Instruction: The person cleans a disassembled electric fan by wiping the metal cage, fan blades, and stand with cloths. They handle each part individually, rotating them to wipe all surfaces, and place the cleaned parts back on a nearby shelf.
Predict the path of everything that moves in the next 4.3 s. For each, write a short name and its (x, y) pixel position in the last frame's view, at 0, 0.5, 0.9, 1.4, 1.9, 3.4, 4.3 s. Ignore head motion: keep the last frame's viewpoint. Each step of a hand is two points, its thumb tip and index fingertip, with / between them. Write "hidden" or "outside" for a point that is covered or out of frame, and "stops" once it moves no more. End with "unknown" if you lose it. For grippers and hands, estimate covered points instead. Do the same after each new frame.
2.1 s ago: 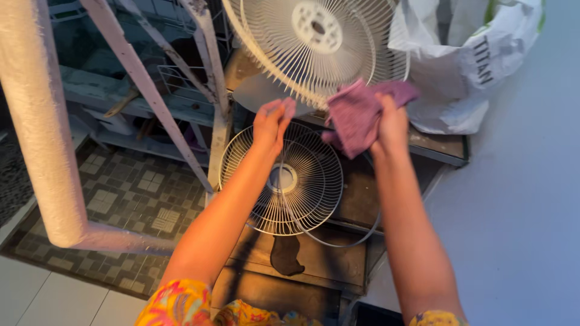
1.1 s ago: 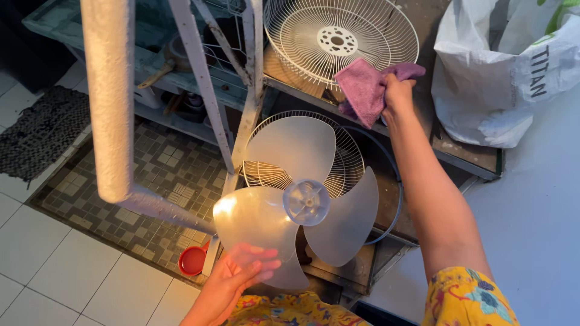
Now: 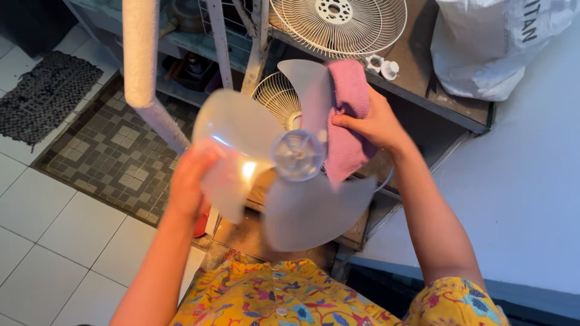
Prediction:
pink cloth: (349, 118) (319, 93) (315, 113) (379, 144) (242, 141) (281, 133) (372, 164)
translucent three-blade fan propeller: (297, 156) (265, 157) (263, 166) (262, 155) (264, 206) (270, 205) (299, 189)
left hand: (206, 154)/(223, 157) (236, 148)/(251, 122) (238, 153)/(251, 130) (250, 135)/(263, 126) (274, 141)/(266, 127) (232, 146)/(249, 156) (201, 127)/(246, 131)
right hand: (343, 120)/(344, 99) (304, 151)/(323, 113) (313, 131)/(322, 99) (358, 151)/(358, 145) (253, 172)/(279, 132) (264, 113)/(275, 112) (366, 150)/(373, 142)

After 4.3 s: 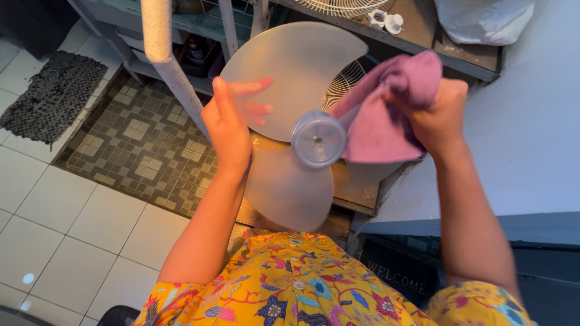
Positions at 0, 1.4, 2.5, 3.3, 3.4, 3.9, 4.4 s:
pink cloth: (390, 109) (383, 76) (309, 98) (373, 51) (386, 40) (424, 29) (366, 18)
translucent three-blade fan propeller: (318, 139) (287, 125) (270, 123) outside outside outside outside
left hand: (218, 81)/(260, 85) (303, 127)/(299, 106) (287, 139)/(263, 129) outside/(323, 1) outside/(333, 9) outside (333, 7)/(334, 5)
right hand: (382, 94)/(390, 86) (377, 97)/(372, 94) (306, 124)/(305, 112) (383, 42)/(396, 30) (406, 17)/(407, 19) (389, 22)/(413, 15) (343, 43)/(350, 27)

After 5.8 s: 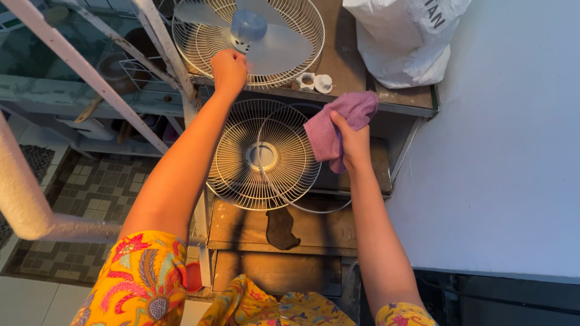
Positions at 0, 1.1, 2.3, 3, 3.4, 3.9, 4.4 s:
pink cloth: (337, 127) (355, 104) (344, 119) (283, 205) (271, 203) (297, 123) (295, 189)
translucent three-blade fan propeller: (248, 27) (261, 50) stops
white plastic lock nut: (306, 81) (306, 81) (314, 76) (277, 208) (259, 201) (264, 72) (249, 71)
left hand: (242, 56)/(243, 60) (330, 114)/(333, 107) (314, 87)/(319, 78) (280, 217)/(279, 198) (260, 201)/(260, 189) (256, 68)/(249, 65) (284, 167)/(290, 166)
right hand: (335, 114)/(341, 104) (331, 124)/(338, 118) (355, 107)/(347, 105) (299, 195)/(292, 196) (277, 185)/(280, 192) (310, 107)/(308, 97) (288, 189)/(301, 184)

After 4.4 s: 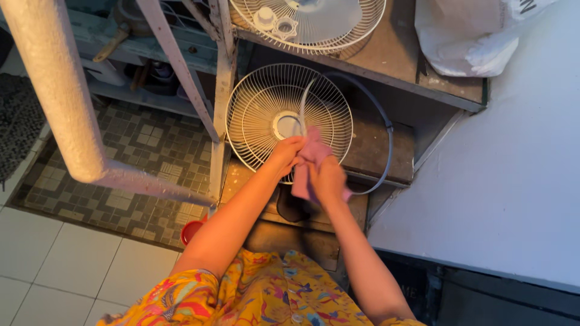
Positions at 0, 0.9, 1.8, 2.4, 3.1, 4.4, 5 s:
pink cloth: (315, 165) (312, 245) (288, 243) (266, 278) (277, 265) (323, 247) (288, 269)
thin blue-grey fan rim ring: (346, 133) (267, 133) (240, 154) (217, 180) (225, 170) (289, 165) (284, 166)
left hand: (305, 140)/(311, 140) (284, 143)/(320, 163) (260, 204)/(306, 206) (191, 133)/(251, 142) (228, 174)/(287, 168) (283, 245)/(324, 234) (284, 225)/(315, 236)
right hand: (309, 164)/(322, 161) (309, 258)/(309, 241) (285, 243)/(286, 222) (272, 268)/(268, 232) (274, 262)/(274, 242) (295, 253)/(296, 233) (286, 263)/(287, 244)

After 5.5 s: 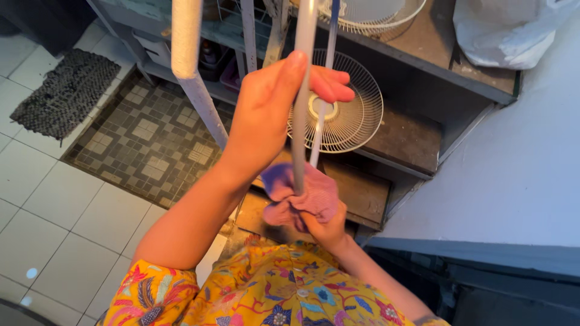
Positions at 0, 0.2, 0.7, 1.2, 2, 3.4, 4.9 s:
pink cloth: (301, 197) (329, 191) (310, 187) (321, 189) (307, 191) (325, 173) (435, 85)
thin blue-grey fan rim ring: (314, 91) (329, 77) (306, 83) (323, 94) (297, 94) (321, 82) (382, 6)
left hand: (304, 74)/(334, 101) (336, 137)/(354, 142) (316, 38)/(338, 52) (330, 86)/(355, 90) (300, 59)/(333, 94) (301, 92)/(326, 99) (284, 134)/(279, 125)
right hand: (299, 200)/(303, 183) (314, 191)/(321, 175) (317, 196)/(324, 168) (319, 195)/(316, 181) (310, 201)/(303, 193) (330, 189)/(319, 180) (439, 96)/(454, 90)

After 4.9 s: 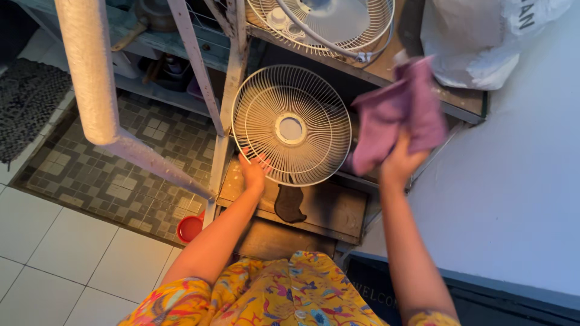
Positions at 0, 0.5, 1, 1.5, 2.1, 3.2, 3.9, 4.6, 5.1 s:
pink cloth: (401, 113) (288, 137) (316, 144) (264, 176) (282, 146) (281, 150) (287, 183) (305, 188) (271, 199)
white front fan grille with solid hub: (291, 128) (304, 162) (301, 209) (262, 201) (268, 223) (262, 195) (262, 197) (273, 203) (256, 202)
left hand: (255, 157)/(250, 147) (237, 185)/(241, 171) (226, 217)/(235, 196) (179, 225)/(199, 199) (199, 237)/(209, 207) (169, 230)/(190, 191) (183, 252)/(192, 201) (199, 249)/(201, 200) (165, 262)/(176, 202)
right hand: (405, 126)/(420, 118) (268, 173)/(272, 162) (277, 152)/(286, 137) (277, 172)/(282, 147) (281, 146)/(286, 136) (281, 176)/(274, 158) (284, 192)/(291, 177) (285, 190)/(297, 171) (277, 196)/(271, 178)

